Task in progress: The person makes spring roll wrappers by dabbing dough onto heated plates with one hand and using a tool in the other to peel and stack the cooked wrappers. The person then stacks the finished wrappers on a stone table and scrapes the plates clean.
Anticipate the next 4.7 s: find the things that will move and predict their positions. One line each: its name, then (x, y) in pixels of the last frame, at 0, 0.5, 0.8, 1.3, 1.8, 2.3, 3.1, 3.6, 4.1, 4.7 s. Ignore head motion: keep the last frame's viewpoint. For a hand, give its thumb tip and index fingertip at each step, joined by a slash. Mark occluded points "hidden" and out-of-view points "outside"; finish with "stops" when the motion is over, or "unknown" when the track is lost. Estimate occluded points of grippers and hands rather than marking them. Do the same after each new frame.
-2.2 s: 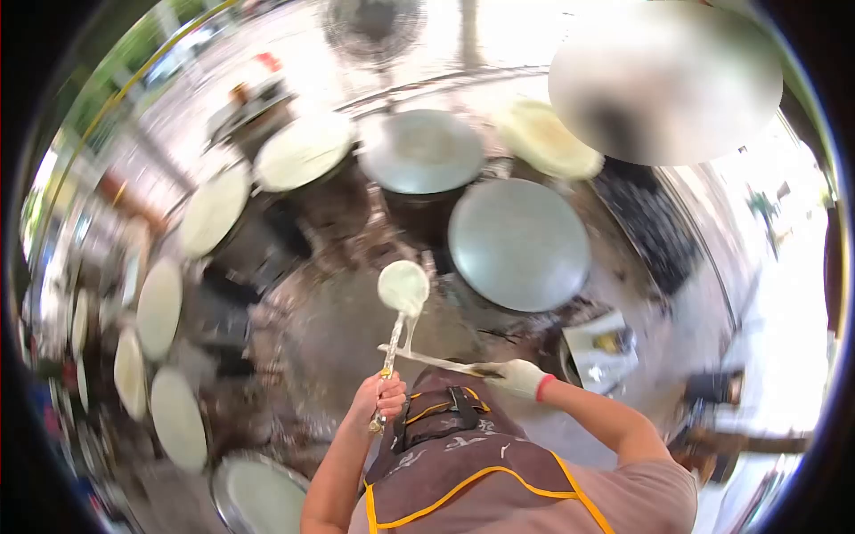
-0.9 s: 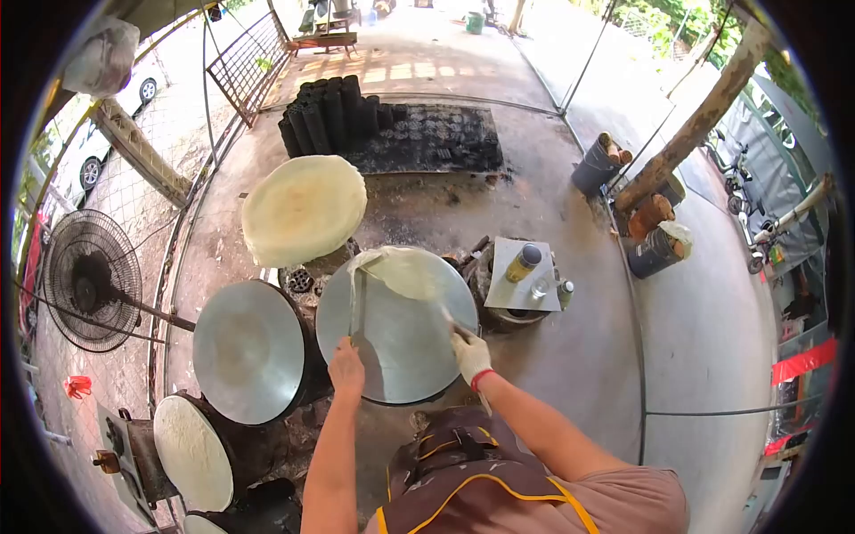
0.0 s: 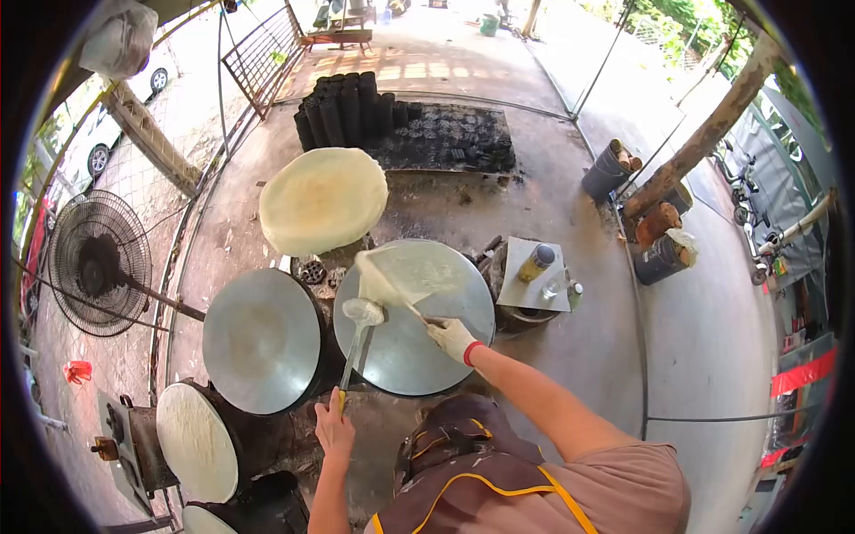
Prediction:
long-handled metal ladle: (353, 355) (333, 373) (333, 382) (370, 390) (424, 416) (419, 424) outside outside (473, 483) (490, 458)
flat wooden batter spreader: (418, 315) (442, 316) (431, 321) (438, 288) (454, 305) (493, 349) (436, 414) (452, 422) (503, 367) (498, 304)
left hand: (341, 419)/(335, 390) (363, 432)/(359, 430) (385, 422)/(385, 426) (416, 427)/(410, 431) (467, 460)/(460, 465) (455, 471)/(445, 474) outside outside (516, 513)/(504, 504) (521, 492)/(514, 484)
right hand: (434, 330)/(430, 325) (458, 320)/(452, 319) (447, 317)/(442, 318) (445, 296)/(442, 299) (457, 302)/(452, 305) (505, 348)/(498, 350) (434, 423)/(433, 420) (451, 430)/(446, 429) (514, 379)/(513, 376) (500, 314)/(494, 307)

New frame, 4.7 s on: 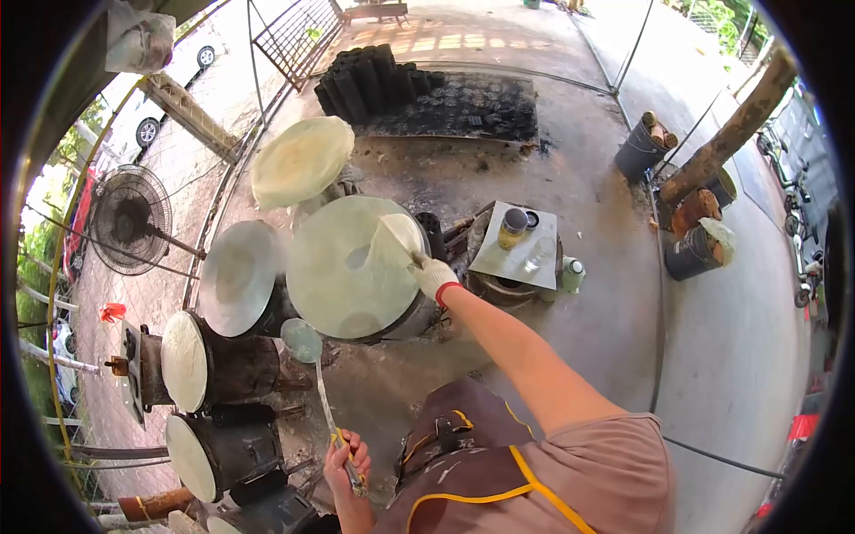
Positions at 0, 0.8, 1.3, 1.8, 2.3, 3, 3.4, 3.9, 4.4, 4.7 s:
long-handled metal ladle: (323, 396) (330, 382) (333, 359) (328, 325) (253, 333) (225, 260) (209, 262) (195, 271) (188, 290) (183, 307)
flat wooden batter spreader: (417, 259) (399, 265) (397, 276) (404, 315) (385, 308) (265, 284) (253, 291) (229, 274) stops
left hand: (345, 446)/(345, 437) (343, 420)/(344, 416) (350, 389)/(352, 394) (340, 352)/(338, 356) (263, 367)/(265, 366) (225, 290)/(224, 285) (205, 293)/(205, 285) (189, 306)/(186, 290) (179, 325)/(179, 309) (177, 341)/(175, 325)
right hand: (414, 269)/(415, 262) (405, 276)/(405, 272) (409, 286)/(407, 284) (411, 320)/(407, 316) (382, 312)/(380, 303) (264, 300)/(271, 291) (246, 291)/(254, 288) (227, 282)/(234, 280) (234, 280)/(240, 277) (227, 278)/(233, 274)

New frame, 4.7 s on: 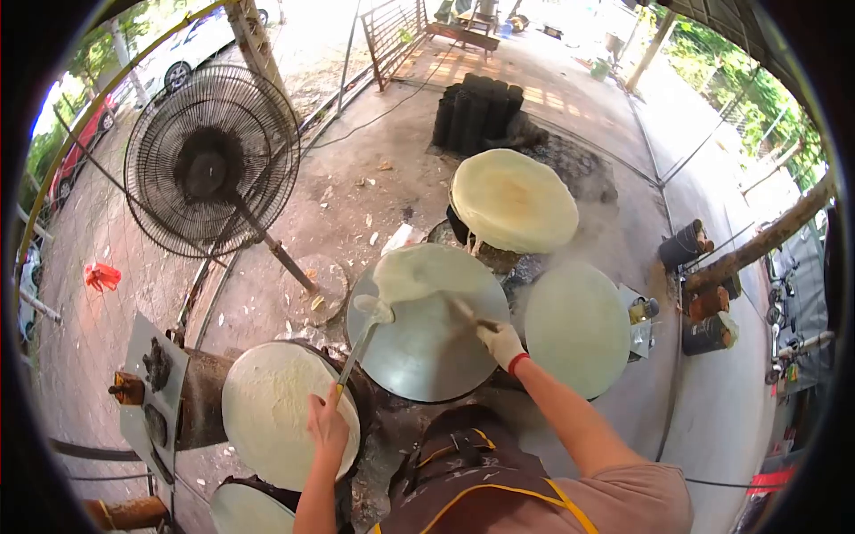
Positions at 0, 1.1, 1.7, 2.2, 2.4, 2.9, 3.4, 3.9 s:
long-handled metal ladle: (354, 356) (341, 436) (376, 470) (410, 484) (407, 491) outside outside outside
flat wooden batter spreader: (477, 320) (459, 295) (457, 338) (476, 333) (490, 340) (403, 436) (430, 423) (455, 429)
left hand: (333, 410)/(335, 385) (398, 467)/(388, 458) (435, 493)/(422, 484) (464, 505)/(451, 497) (454, 514)/(446, 505) outside outside outside
right hand: (468, 329)/(465, 322) (462, 297)/(455, 298) (478, 328)/(478, 336) (495, 326)/(494, 331) (496, 336)/(497, 341) (408, 440)/(401, 438) (426, 427)/(422, 426) (451, 432)/(448, 432)

